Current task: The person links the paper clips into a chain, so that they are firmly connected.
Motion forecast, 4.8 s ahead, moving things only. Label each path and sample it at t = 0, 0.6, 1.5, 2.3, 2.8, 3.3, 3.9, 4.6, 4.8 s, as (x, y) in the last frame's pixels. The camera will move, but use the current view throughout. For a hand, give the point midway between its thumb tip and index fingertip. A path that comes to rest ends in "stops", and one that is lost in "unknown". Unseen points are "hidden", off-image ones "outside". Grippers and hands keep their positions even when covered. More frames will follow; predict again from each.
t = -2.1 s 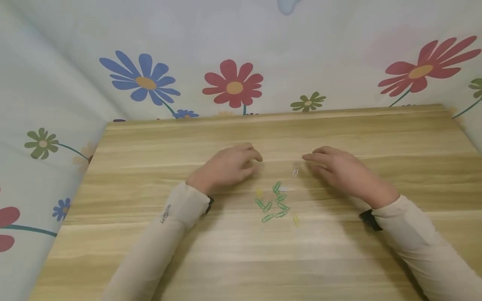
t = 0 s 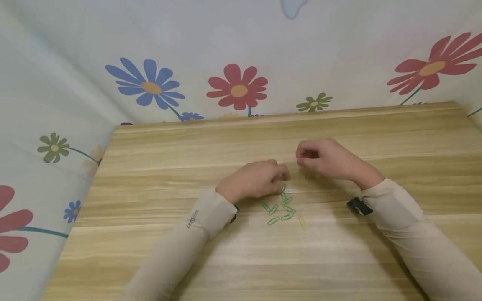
white paper clip: (297, 159) (300, 152) (295, 150) (293, 148) (296, 154) (294, 149) (291, 151) (290, 161) (292, 162)
green paper clip: (284, 189) (281, 185) (283, 151) (286, 146) (294, 153) (297, 149) (294, 145) (294, 155) (296, 154)
left hand: (278, 182) (274, 181) (273, 153) (275, 148) (282, 155) (284, 151) (282, 148) (285, 159) (286, 160)
right hand: (293, 161) (294, 156) (291, 151) (291, 148) (290, 152) (290, 151) (290, 149) (293, 153) (295, 153)

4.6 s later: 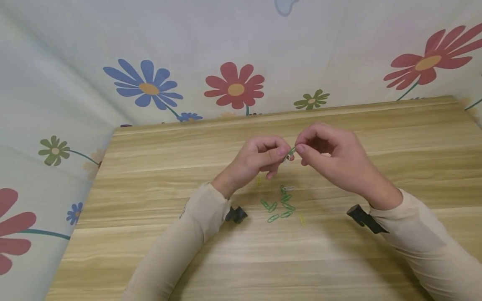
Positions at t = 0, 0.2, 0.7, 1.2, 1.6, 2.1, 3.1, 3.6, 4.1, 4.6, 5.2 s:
white paper clip: (288, 157) (290, 158) (275, 149) (270, 148) (267, 148) (267, 149) (267, 150) (268, 156) hidden hidden (291, 180)
green paper clip: (292, 150) (293, 150) (283, 135) (277, 129) (278, 130) (278, 131) (278, 131) (278, 140) (286, 157) (285, 155) (291, 170)
green paper clip: (283, 191) (283, 191) (283, 191) (283, 191) hidden hidden hidden (289, 189) (304, 151) (296, 159) (294, 172)
left hand: (283, 155) (284, 157) (270, 146) (262, 140) (263, 142) (263, 143) (264, 142) (266, 150) (275, 164) (271, 160) (286, 166)
right hand: (291, 149) (292, 149) (285, 155) (285, 187) (282, 183) (279, 184) (287, 194) (290, 191) (299, 155) (297, 161) (298, 169)

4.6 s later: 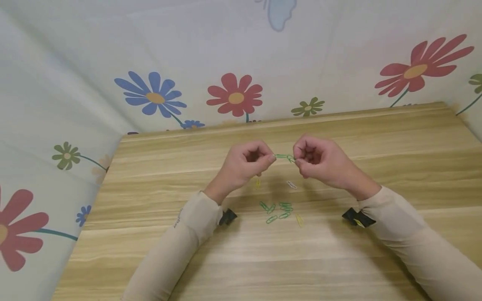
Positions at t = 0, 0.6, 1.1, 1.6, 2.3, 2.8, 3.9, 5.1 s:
white paper clip: hidden (288, 180) (269, 170) (250, 159) (255, 162) (256, 163) hidden hidden
green paper clip: (282, 156) (287, 170) (270, 171) (252, 155) (257, 158) (258, 159) hidden hidden
green paper clip: (291, 159) (289, 170) (284, 165) (266, 146) (271, 150) (273, 150) (281, 157) (272, 176)
green paper clip: (285, 204) (285, 204) (285, 204) (285, 204) (287, 196) (286, 195) (295, 156) (287, 168)
left hand: (268, 161) (283, 166) (268, 167) (252, 153) (258, 155) (259, 155) (267, 159) (273, 172)
right hand: (293, 162) (293, 169) (287, 168) (290, 188) (283, 195) (282, 196) (293, 162) (289, 174)

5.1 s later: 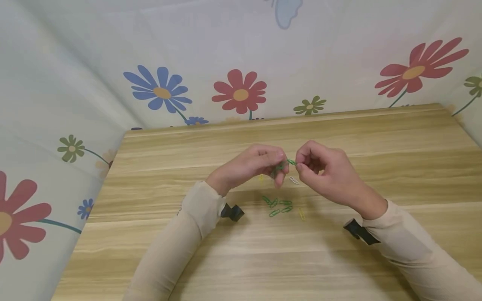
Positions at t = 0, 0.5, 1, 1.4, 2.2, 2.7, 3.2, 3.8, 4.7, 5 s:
green paper clip: (291, 162) (282, 152) (273, 136) (273, 138) (280, 145) (289, 155) (291, 157) (286, 175) hidden hidden
green paper clip: (285, 202) (285, 202) (285, 202) hidden hidden (291, 165) (303, 153) (294, 164) (276, 133) (279, 139)
left hand: (279, 165) (270, 155) (262, 142) (262, 143) (269, 150) (276, 157) (279, 161) (287, 171) (269, 145) (270, 148)
right hand: (294, 166) (287, 170) (279, 197) (283, 196) (281, 172) (292, 163) (303, 154) (296, 164) (287, 179) (279, 165)

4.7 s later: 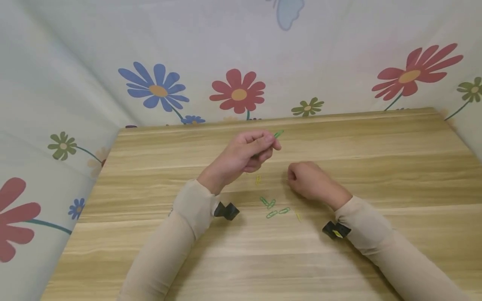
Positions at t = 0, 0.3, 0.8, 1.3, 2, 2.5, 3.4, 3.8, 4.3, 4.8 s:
green paper clip: (278, 134) (281, 140) (284, 146) (287, 149) (274, 164) hidden hidden hidden hidden hidden
white paper clip: hidden hidden (295, 143) (292, 148) (285, 156) (276, 139) (278, 140) (283, 147) (286, 152) (287, 157)
green paper clip: (271, 204) (271, 204) (271, 204) (271, 204) (271, 204) (271, 204) (281, 161) (290, 149) (291, 147) (292, 145)
left hand: (270, 146) (271, 149) (273, 154) (277, 158) (277, 160) (267, 152) (268, 151) (272, 155) (276, 159) (280, 164)
right hand: (286, 181) (278, 167) (290, 146) (287, 150) (283, 154) (274, 189) (279, 171) (286, 158) (286, 154) (287, 153)

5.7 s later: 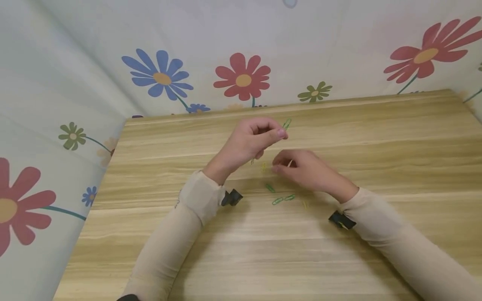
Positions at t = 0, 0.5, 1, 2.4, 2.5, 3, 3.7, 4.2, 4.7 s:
white paper clip: (253, 161) (255, 162) (259, 163) (258, 167) (258, 167) (255, 164) (257, 164) (252, 159) (258, 170)
yellow paper clip: (264, 166) (264, 166) (264, 166) (264, 166) (264, 166) (264, 166) hidden hidden (280, 123)
left hand: (279, 137) (282, 139) (282, 142) (280, 142) (280, 143) (277, 140) (277, 138) (270, 134) (264, 135)
right hand: (268, 167) (268, 187) (273, 186) (284, 188) (283, 188) (286, 167) (262, 165) (271, 146) (278, 124)

